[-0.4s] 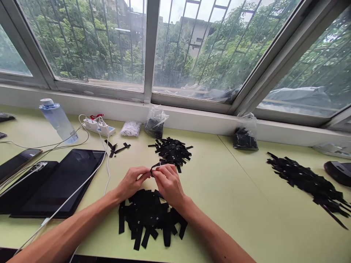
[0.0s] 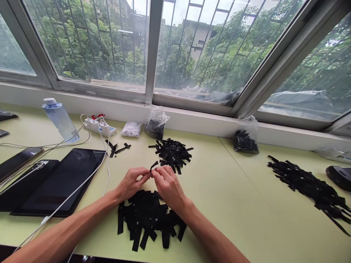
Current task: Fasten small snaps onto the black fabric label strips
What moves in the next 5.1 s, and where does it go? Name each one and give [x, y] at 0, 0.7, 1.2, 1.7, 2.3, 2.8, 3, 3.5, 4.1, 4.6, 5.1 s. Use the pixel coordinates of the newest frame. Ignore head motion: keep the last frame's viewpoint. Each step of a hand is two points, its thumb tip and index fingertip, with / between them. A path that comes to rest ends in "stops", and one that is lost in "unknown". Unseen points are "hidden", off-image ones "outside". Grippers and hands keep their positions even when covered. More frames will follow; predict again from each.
black fabric label strip: [153, 167] [151, 167] [150, 168] [147, 170] [146, 170] [146, 170] [147, 171] [147, 172] [146, 173] [148, 169] [157, 162]
left hand: [152, 175]/[151, 181] [152, 173]/[150, 182] [152, 173]/[150, 181] [152, 173]/[151, 181] [151, 174]/[146, 184] [150, 175]/[145, 185] [150, 175]/[148, 183] [142, 172]/[141, 176] [143, 172]/[141, 175] [144, 173]/[143, 175] [147, 166]/[149, 172]
right hand: [157, 177]/[150, 175] [157, 175]/[149, 172] [156, 175]/[151, 172] [155, 175]/[150, 172] [154, 177]/[150, 175] [153, 175]/[150, 177] [155, 172]/[152, 174] [156, 174]/[154, 177] [145, 184]/[147, 179] [152, 174]/[152, 177] [161, 167]/[159, 168]

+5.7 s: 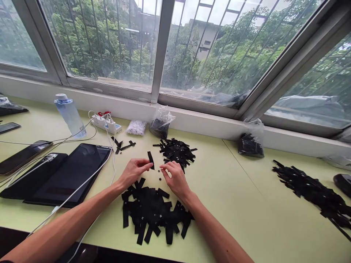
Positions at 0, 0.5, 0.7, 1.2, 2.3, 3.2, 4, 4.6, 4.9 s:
black fabric label strip: [151, 160] [151, 161] [150, 161] [151, 160] [157, 173] [156, 175] stops
left hand: [153, 164]/[152, 170] [152, 163]/[151, 169] [152, 164]/[153, 166] [152, 162]/[153, 166] [157, 171]/[159, 170] [157, 171]/[158, 171] stops
right hand: [162, 170]/[159, 170] [161, 171]/[158, 173] [160, 177]/[159, 177] [162, 178]/[160, 182] [160, 170]/[159, 172] [160, 171]/[159, 173] [160, 173]/[157, 175] [161, 173]/[156, 174] [160, 172]/[155, 172]

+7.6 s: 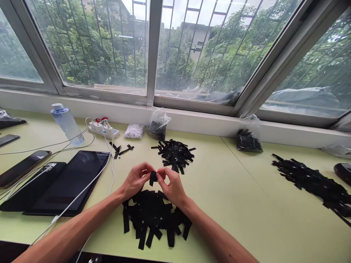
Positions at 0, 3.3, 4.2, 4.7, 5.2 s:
black fabric label strip: [152, 178] [157, 179] [153, 166] [155, 168] [156, 171]
left hand: [154, 173]/[155, 174] [134, 164]/[135, 159] [157, 170]/[158, 174] [156, 173]/[156, 175] [157, 174]/[157, 176]

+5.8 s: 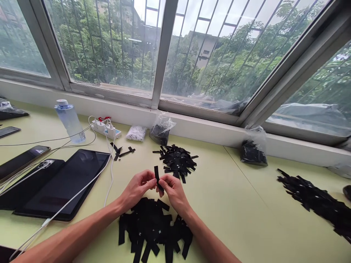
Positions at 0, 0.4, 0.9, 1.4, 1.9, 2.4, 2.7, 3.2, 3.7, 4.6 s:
black fabric label strip: [157, 178] [158, 178] [158, 178] [158, 177] [166, 170] [178, 166] [175, 169] [176, 172] [162, 173] [159, 178]
left hand: [158, 180]/[157, 184] [158, 180]/[157, 184] [158, 181]/[157, 185] [158, 182]/[157, 185] [154, 177]/[154, 178] [159, 180]/[161, 180] [159, 180]/[160, 182] [159, 180]/[160, 182] [163, 175]/[164, 176] [162, 178]/[164, 179]
right hand: [159, 180]/[159, 187] [159, 182]/[157, 187] [159, 184]/[156, 187] [159, 183]/[155, 185] [167, 175]/[166, 174] [178, 167]/[177, 166] [176, 170]/[177, 171] [178, 174]/[177, 173] [163, 178]/[165, 180] [165, 178]/[164, 181]

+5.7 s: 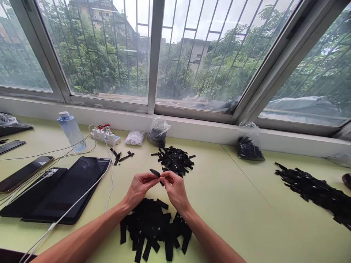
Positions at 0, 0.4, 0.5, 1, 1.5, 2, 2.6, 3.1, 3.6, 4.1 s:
black fabric label strip: [162, 204] [162, 204] [162, 204] [162, 204] [162, 204] [164, 198] [163, 187] [161, 178] stops
left hand: [160, 181]/[162, 179] [160, 180]/[162, 180] [161, 180]/[161, 181] [156, 176]/[159, 176] [159, 189]/[162, 191] [158, 183]/[162, 185] [162, 186]/[160, 186] [160, 181]/[161, 181] [160, 180]/[162, 178] [158, 177]/[163, 174]
right hand: [160, 177]/[160, 179] [161, 177]/[161, 179] [162, 177]/[161, 179] [189, 166]/[189, 164] [166, 189]/[168, 191] [165, 199]/[165, 201] [165, 179]/[163, 183] [164, 177]/[164, 176] [164, 180]/[158, 180] [164, 178]/[159, 176]

